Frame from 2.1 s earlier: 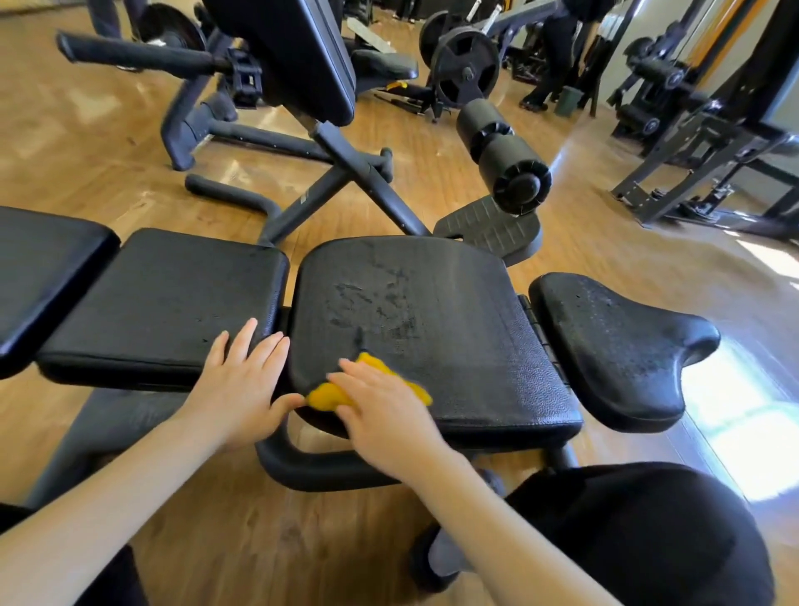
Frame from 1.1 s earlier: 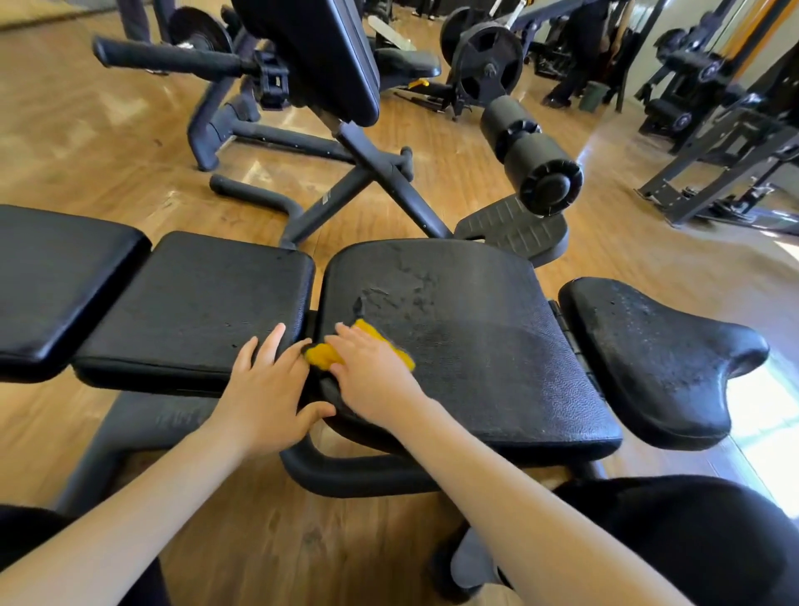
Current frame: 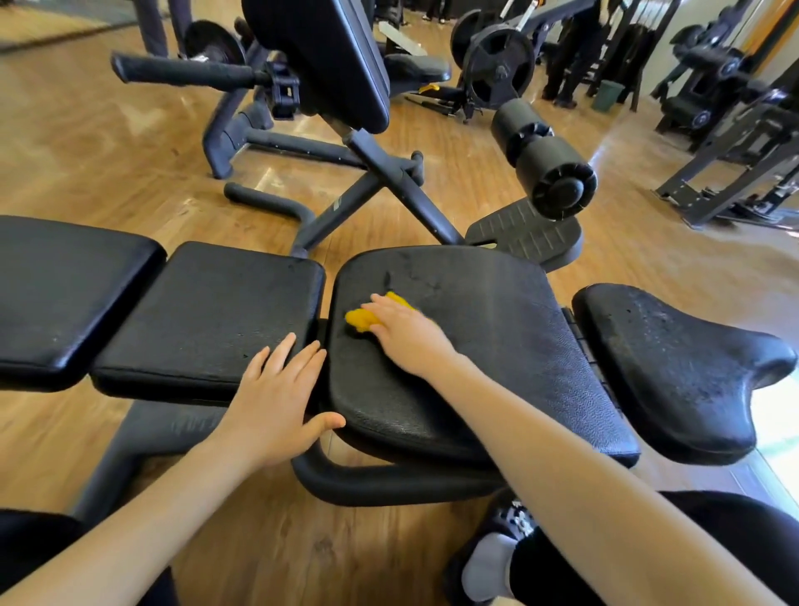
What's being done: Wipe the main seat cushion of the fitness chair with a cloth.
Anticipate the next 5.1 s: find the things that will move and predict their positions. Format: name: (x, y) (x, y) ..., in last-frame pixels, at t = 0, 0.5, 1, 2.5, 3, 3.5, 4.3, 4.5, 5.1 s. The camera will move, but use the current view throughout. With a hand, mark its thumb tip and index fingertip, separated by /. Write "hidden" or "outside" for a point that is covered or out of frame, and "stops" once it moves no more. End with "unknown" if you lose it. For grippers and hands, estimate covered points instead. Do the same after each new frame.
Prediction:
yellow cleaning cloth: (381, 315) (530, 296) (421, 278) (521, 243) (372, 244) (476, 239) (486, 240) (501, 241) (550, 291)
left hand: (346, 411)/(325, 339) (354, 412)/(318, 323) (356, 410)/(315, 323) (370, 313)/(328, 282) (367, 320)/(328, 294) (365, 314)/(330, 281) (367, 315)/(329, 277) (367, 315)/(330, 277) (370, 320)/(332, 284)
right hand: (375, 320)/(366, 300) (518, 293)/(524, 288) (410, 278)/(402, 267) (512, 245)/(516, 256) (368, 242)/(376, 250) (472, 239)/(479, 250) (479, 244)/(486, 254) (496, 243)/(500, 254) (546, 293)/(543, 287)

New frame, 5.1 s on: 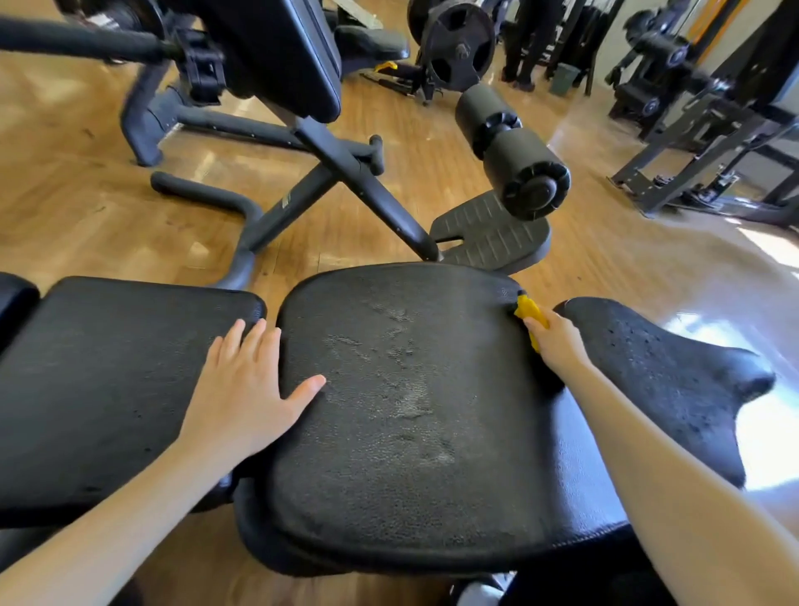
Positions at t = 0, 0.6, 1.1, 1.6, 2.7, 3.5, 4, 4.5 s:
yellow cleaning cloth: (531, 315) (578, 406) (627, 497) (621, 514) (577, 550) (423, 533) (388, 529) (372, 527)
left hand: (323, 374)/(274, 324) (333, 418)/(302, 353) (315, 534)/(299, 419) (321, 547)/(301, 424) (324, 524)/(305, 424) (265, 544)/(234, 412) (256, 545)/(226, 410) (325, 588)/(313, 446)
right hand: (527, 318)/(522, 309) (574, 404)/(561, 383) (621, 494)/(600, 474) (635, 508)/(609, 483) (564, 568)/(554, 508) (372, 581)/(373, 505) (356, 581)/(335, 518) (339, 583)/(317, 518)

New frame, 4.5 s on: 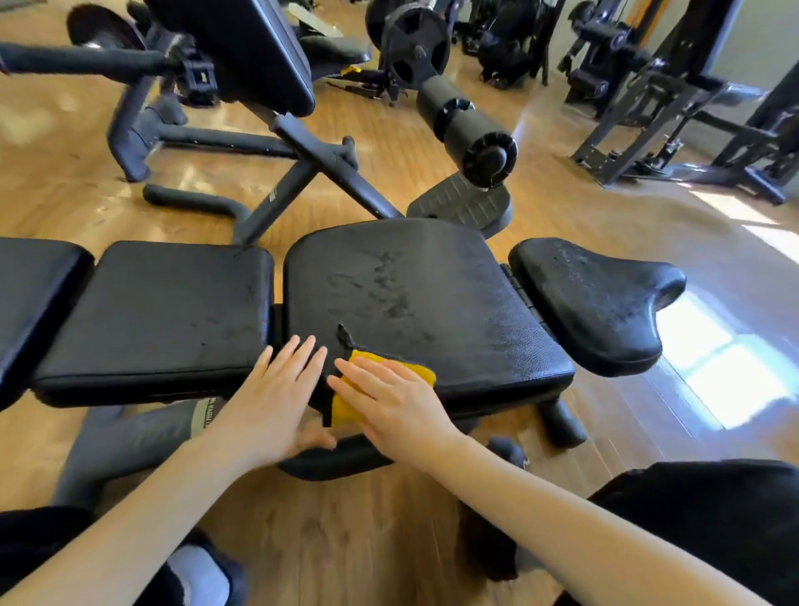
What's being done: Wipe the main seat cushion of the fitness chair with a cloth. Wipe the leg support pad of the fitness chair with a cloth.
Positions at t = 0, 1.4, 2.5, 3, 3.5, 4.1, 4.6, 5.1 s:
yellow cleaning cloth: (375, 386) (526, 354) (522, 320) (521, 319) (526, 325) (541, 344) (599, 327) (548, 269)
left hand: (345, 421)/(325, 330) (451, 357)/(420, 315) (477, 316)/(436, 287) (476, 319)/(451, 290) (473, 320)/(448, 292) (475, 321)/(450, 295) (519, 288)/(501, 260) (516, 296)/(492, 262)
right hand: (355, 427)/(334, 381) (502, 368)/(481, 331) (508, 330)/(493, 303) (507, 325)/(493, 301) (513, 332)/(500, 307) (534, 342)/(520, 322) (578, 347)/(565, 331) (532, 269)/(523, 264)

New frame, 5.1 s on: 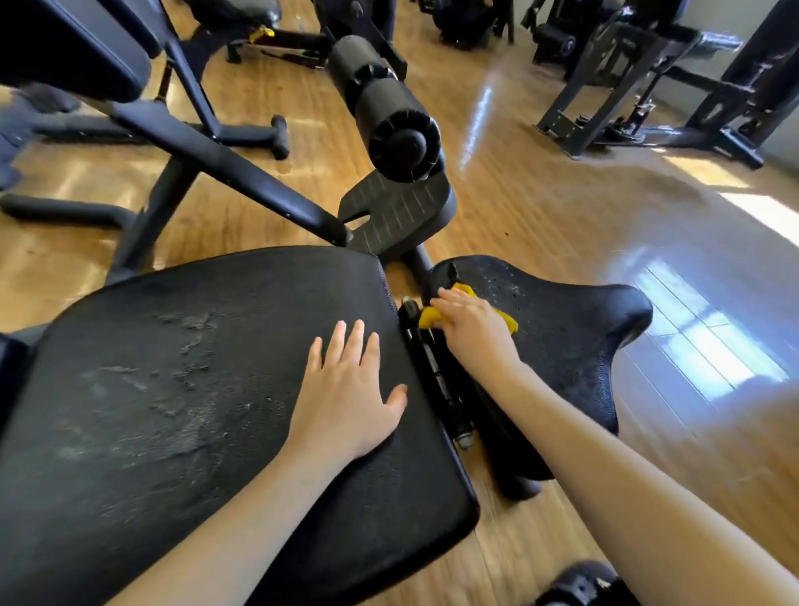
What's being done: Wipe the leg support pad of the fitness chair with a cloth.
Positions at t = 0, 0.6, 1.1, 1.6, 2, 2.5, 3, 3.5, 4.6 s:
yellow cleaning cloth: (464, 312) (481, 351) (556, 449) (512, 346) (483, 271) (490, 279) (555, 429) (536, 321) (550, 382)
left hand: (404, 373)/(373, 317) (402, 372)/(375, 320) (396, 374)/(378, 329) (403, 375)/(382, 327) (405, 372)/(381, 326) (397, 372)/(380, 328) stops
right hand: (440, 315)/(432, 304) (444, 365)/(444, 322) (529, 498)/(519, 433) (485, 347)/(479, 317) (463, 268)/(459, 260) (469, 280)/(464, 270) (523, 447)/(518, 412) (508, 322)/(502, 302) (520, 384)/(514, 353)

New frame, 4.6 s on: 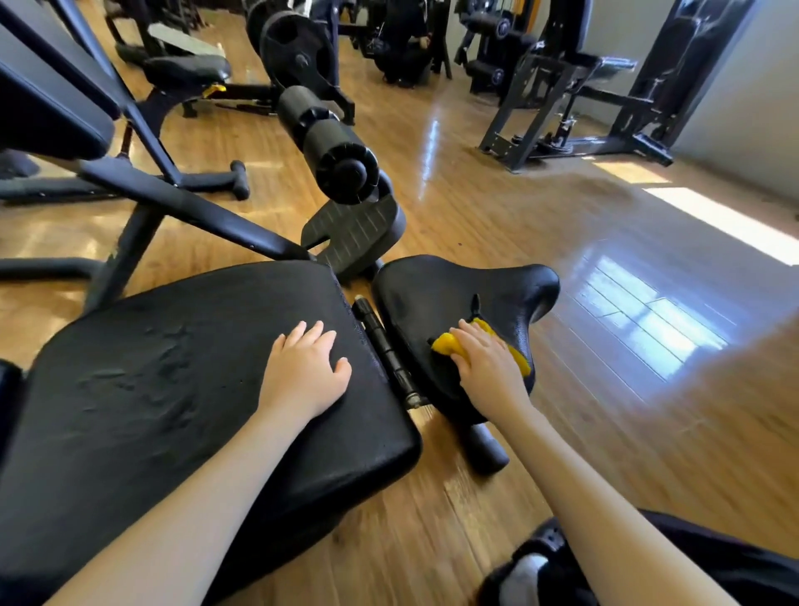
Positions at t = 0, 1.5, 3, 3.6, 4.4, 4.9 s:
yellow cleaning cloth: (476, 344) (490, 351) (502, 295) (504, 306) (508, 302) (511, 359)
left hand: (344, 351)/(333, 323) (343, 349)/(334, 320) (349, 349)/(337, 319) (350, 346)/(334, 316) (348, 347)/(336, 316) (398, 339)/(386, 308)
right hand: (452, 348)/(447, 326) (468, 356)/(466, 332) (491, 303)/(484, 289) (494, 317)/(487, 299) (500, 309)/(497, 288) (500, 362)/(486, 344)

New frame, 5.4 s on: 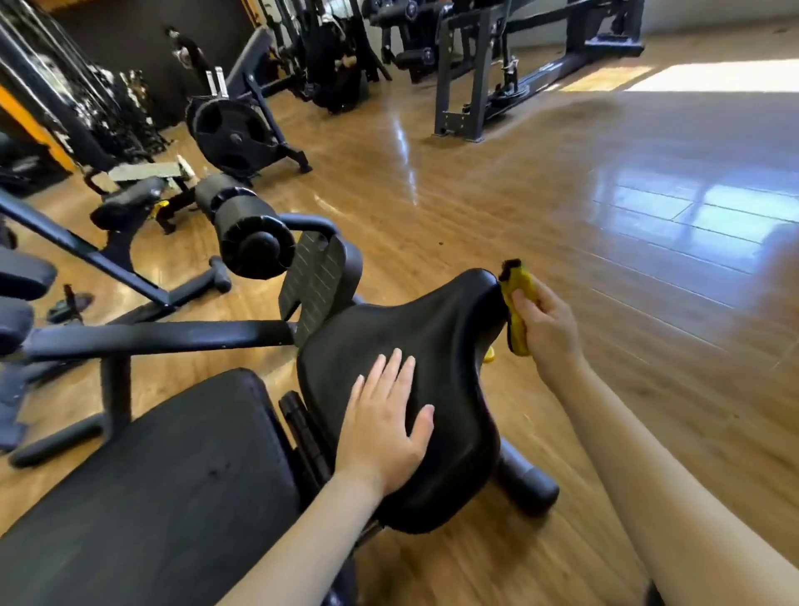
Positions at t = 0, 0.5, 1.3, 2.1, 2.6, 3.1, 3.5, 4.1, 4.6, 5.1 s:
yellow cleaning cloth: (517, 304) (494, 405) (491, 381) (468, 483) (424, 509) (450, 442) (458, 440) (476, 443) (486, 385) (519, 251)
left hand: (428, 405)/(410, 347) (429, 405)/(412, 352) (426, 402)/(409, 352) (414, 546)/(393, 422) (369, 582)/(391, 427) (382, 574)/(389, 425) (398, 574)/(388, 425) (407, 500)/(388, 413) (411, 383)/(383, 351) (409, 385)/(385, 350)
right hand: (515, 288)/(506, 269) (480, 397)/(470, 366) (479, 380)/(467, 365) (462, 491)/(486, 439) (394, 545)/(372, 492) (442, 454)/(437, 413) (443, 436)/(430, 404) (472, 432)/(457, 397) (483, 378)/(479, 354) (516, 235)/(510, 232)

